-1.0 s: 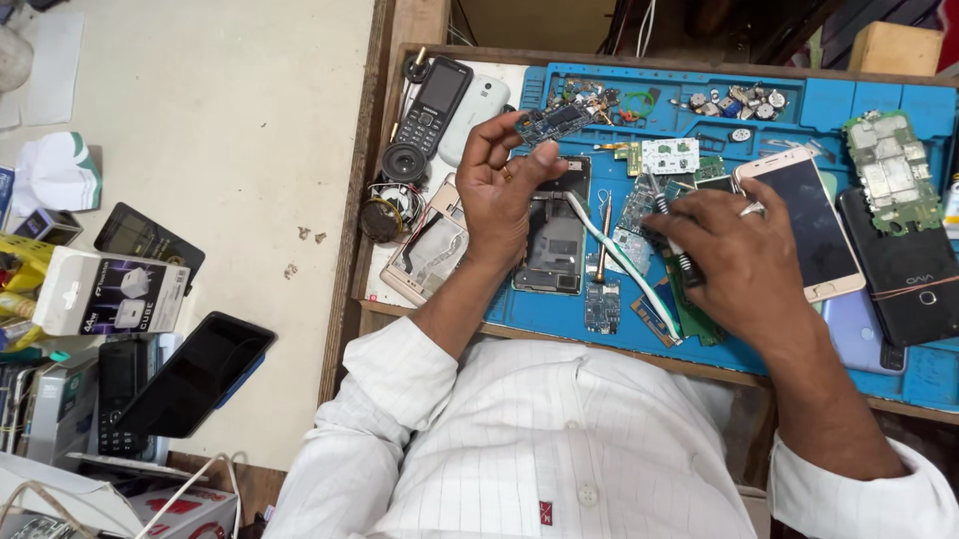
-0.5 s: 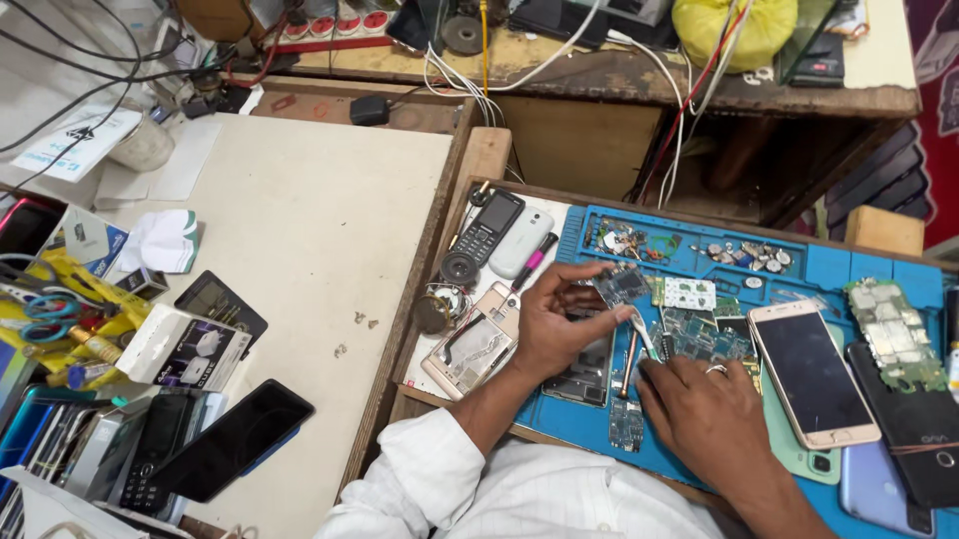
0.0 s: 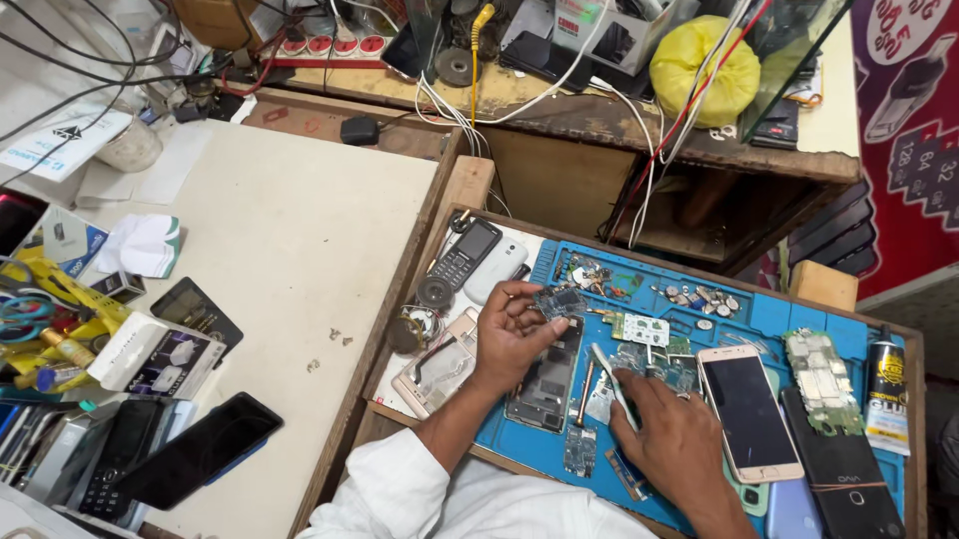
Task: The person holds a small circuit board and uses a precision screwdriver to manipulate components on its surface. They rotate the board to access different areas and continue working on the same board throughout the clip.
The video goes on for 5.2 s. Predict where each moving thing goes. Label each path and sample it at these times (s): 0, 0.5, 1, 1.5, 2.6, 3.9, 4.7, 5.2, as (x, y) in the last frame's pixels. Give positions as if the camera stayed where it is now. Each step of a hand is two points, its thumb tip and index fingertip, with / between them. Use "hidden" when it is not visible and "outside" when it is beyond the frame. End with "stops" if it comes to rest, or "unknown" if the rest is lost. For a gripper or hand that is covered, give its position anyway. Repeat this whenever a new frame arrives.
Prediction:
small dark circuit board: (559, 304) (594, 318) (626, 370) (576, 321) (560, 341) (566, 337) (558, 324) (546, 325)
green and white toothbrush: (617, 392) (669, 380) (676, 392) (643, 412) (620, 388) (586, 396) (587, 387) (606, 380)
left hand: (557, 326)/(537, 291) (586, 342)/(572, 300) (612, 397)/(616, 339) (562, 325)/(592, 298) (536, 361)/(575, 310) (531, 341)/(585, 322) (533, 347)/(575, 306) (513, 333)/(571, 305)
right hand: (615, 405)/(621, 376) (678, 365)/(669, 338) (652, 371)/(650, 357) (629, 387)/(615, 368) (631, 414)/(632, 377) (601, 422)/(598, 387) (597, 417)/(596, 378) (615, 408)/(619, 371)

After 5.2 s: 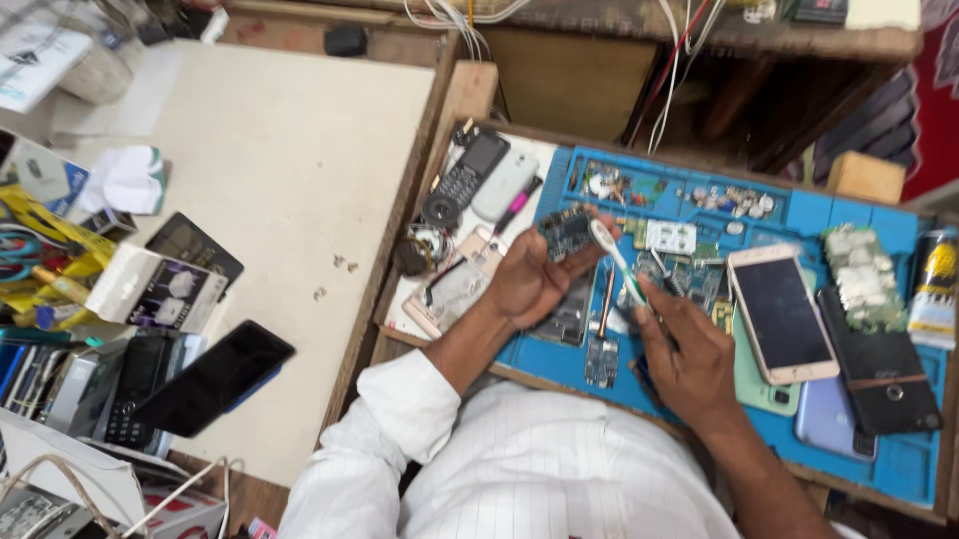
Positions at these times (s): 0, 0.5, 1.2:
small dark circuit board: (566, 234) (582, 245) (638, 292)
green and white toothbrush: (631, 286) (633, 283) (666, 279)
left hand: (533, 242)/(592, 212) (557, 260)/(604, 223) (615, 302)/(638, 269)
right hand: (640, 314)/(645, 276) (641, 315)/(643, 277) (659, 308)/(644, 309)

